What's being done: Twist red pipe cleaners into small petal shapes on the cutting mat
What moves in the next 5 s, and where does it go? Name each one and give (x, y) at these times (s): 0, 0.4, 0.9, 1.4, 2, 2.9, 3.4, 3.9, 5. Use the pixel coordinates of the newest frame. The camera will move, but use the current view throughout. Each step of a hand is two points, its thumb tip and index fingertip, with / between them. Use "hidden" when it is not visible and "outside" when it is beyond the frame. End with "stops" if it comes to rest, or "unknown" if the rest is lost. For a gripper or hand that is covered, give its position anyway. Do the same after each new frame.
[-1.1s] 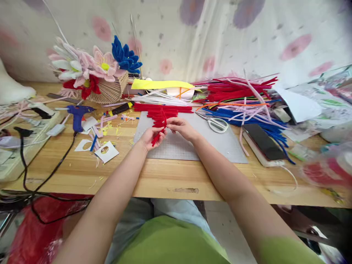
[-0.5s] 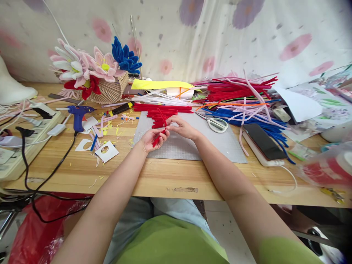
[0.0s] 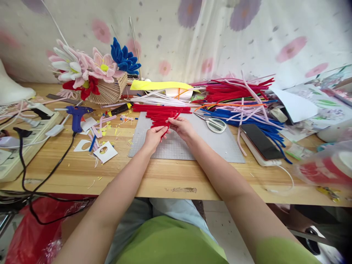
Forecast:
red pipe cleaner petal: (167, 128) (165, 132) (163, 132) (162, 131) (168, 123) (165, 133) (165, 126) (169, 137) (158, 131)
left hand: (169, 127)/(169, 129) (167, 128)/(170, 128) (168, 126)/(170, 130) (165, 128)/(165, 130) (166, 128)/(167, 131) (167, 128)/(170, 130) (170, 127)/(172, 127) (173, 130)/(170, 130) (158, 121)/(156, 123)
right hand: (168, 118)/(169, 120) (169, 118)/(169, 118) (168, 120)/(169, 120) (165, 126)/(167, 127) (163, 122)/(170, 125) (166, 123)/(172, 126) (166, 123)/(169, 127) (166, 123)/(169, 126) (155, 130)/(157, 131)

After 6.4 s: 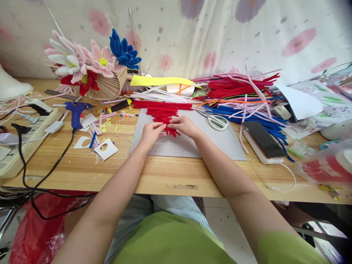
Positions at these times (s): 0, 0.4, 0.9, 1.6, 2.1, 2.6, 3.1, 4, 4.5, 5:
red pipe cleaner petal: (170, 130) (163, 129) (166, 132) (165, 130) (163, 128) (162, 127) (164, 125) (175, 133) (174, 132) (172, 132)
left hand: (169, 125)/(166, 124) (163, 121)/(161, 121) (163, 122)/(160, 123) (161, 122)/(158, 127) (160, 125)/(159, 129) (160, 124)/(158, 130) (162, 117)/(165, 121) (170, 133)/(168, 138) (171, 130)/(166, 136) (172, 128)/(166, 134)
right hand: (167, 127)/(167, 128) (161, 127)/(159, 127) (161, 133)/(163, 135) (161, 130)/(164, 133) (162, 132)/(167, 137) (161, 129)/(168, 134) (162, 125)/(164, 131) (173, 132)/(176, 135) stops

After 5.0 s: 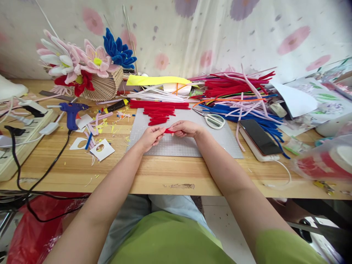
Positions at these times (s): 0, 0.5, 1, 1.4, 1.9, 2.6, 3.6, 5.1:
red pipe cleaner petal: (168, 131) (164, 129) (167, 130) (165, 131) (163, 129) (162, 126) (165, 134) (166, 128)
left hand: (168, 128)/(163, 134) (162, 121)/(161, 129) (166, 126)/(163, 130) (166, 133)/(164, 133) (165, 124)/(162, 131) (162, 123)/(161, 129) (171, 128)/(170, 129) (167, 131)/(169, 130)
right hand: (168, 130)/(172, 134) (164, 129)/(167, 134) (164, 130)/(168, 133) (166, 131)/(168, 134) (166, 129)/(169, 133) (160, 123)/(164, 129) (161, 125)/(164, 129) (164, 128)/(166, 127)

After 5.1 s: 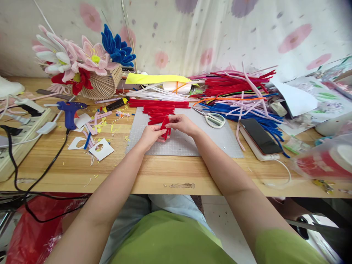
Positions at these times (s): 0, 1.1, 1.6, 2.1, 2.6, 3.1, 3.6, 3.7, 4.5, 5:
red pipe cleaner petal: (166, 128) (167, 128) (164, 125) (165, 127) (167, 125) (166, 119) (167, 119) (168, 119) (170, 116) (166, 117)
left hand: (167, 130)/(169, 130) (171, 133)/(170, 134) (169, 129)/(169, 132) (170, 132)/(169, 134) (167, 127)/(169, 130) (167, 128)/(171, 129) (167, 124)/(170, 126) (170, 126)/(171, 126) (167, 124)/(160, 121) (162, 119)/(153, 119)
right hand: (164, 127)/(166, 127) (165, 128)/(165, 126) (162, 123)/(163, 122) (165, 124)/(164, 126) (164, 118)/(167, 120) (168, 122)/(166, 126) (165, 120)/(168, 125) (165, 120)/(168, 124) (165, 117)/(173, 123) (163, 118)/(167, 123)

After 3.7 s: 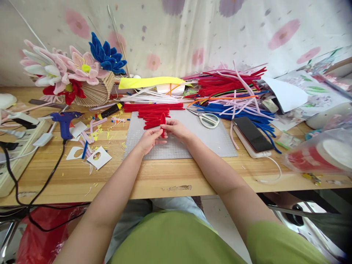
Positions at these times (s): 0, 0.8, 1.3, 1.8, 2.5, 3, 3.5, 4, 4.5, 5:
left hand: (165, 131)/(166, 130) (161, 129)/(155, 126) (156, 124)/(148, 125) (163, 126)/(164, 128) (159, 128)/(160, 127) (159, 125)/(161, 127) (164, 128)/(162, 131) (162, 127)/(160, 127) (165, 131)/(164, 129) (163, 130)/(165, 130)
right hand: (159, 126)/(163, 129) (160, 122)/(168, 127) (157, 124)/(162, 128) (159, 122)/(163, 126) (159, 121)/(160, 127) (160, 124)/(163, 126) (162, 121)/(163, 124) (162, 121)/(164, 122) (163, 122)/(165, 124) (161, 125)/(164, 125)

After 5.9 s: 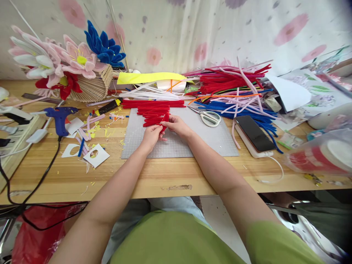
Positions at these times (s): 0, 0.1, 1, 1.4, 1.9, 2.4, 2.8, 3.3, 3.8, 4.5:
red pipe cleaner petal: (164, 124) (165, 123) (162, 119) (159, 121) (160, 121) (162, 122) (163, 121) (163, 123) (160, 122) (157, 121)
left hand: (165, 125)/(165, 131) (166, 125)/(165, 133) (166, 127)/(166, 129) (162, 128)/(157, 122) (165, 128)/(162, 119) (164, 128)/(162, 124) (163, 128)/(162, 128) (166, 129)/(165, 128) (164, 126)/(164, 126) (158, 127)/(159, 128)

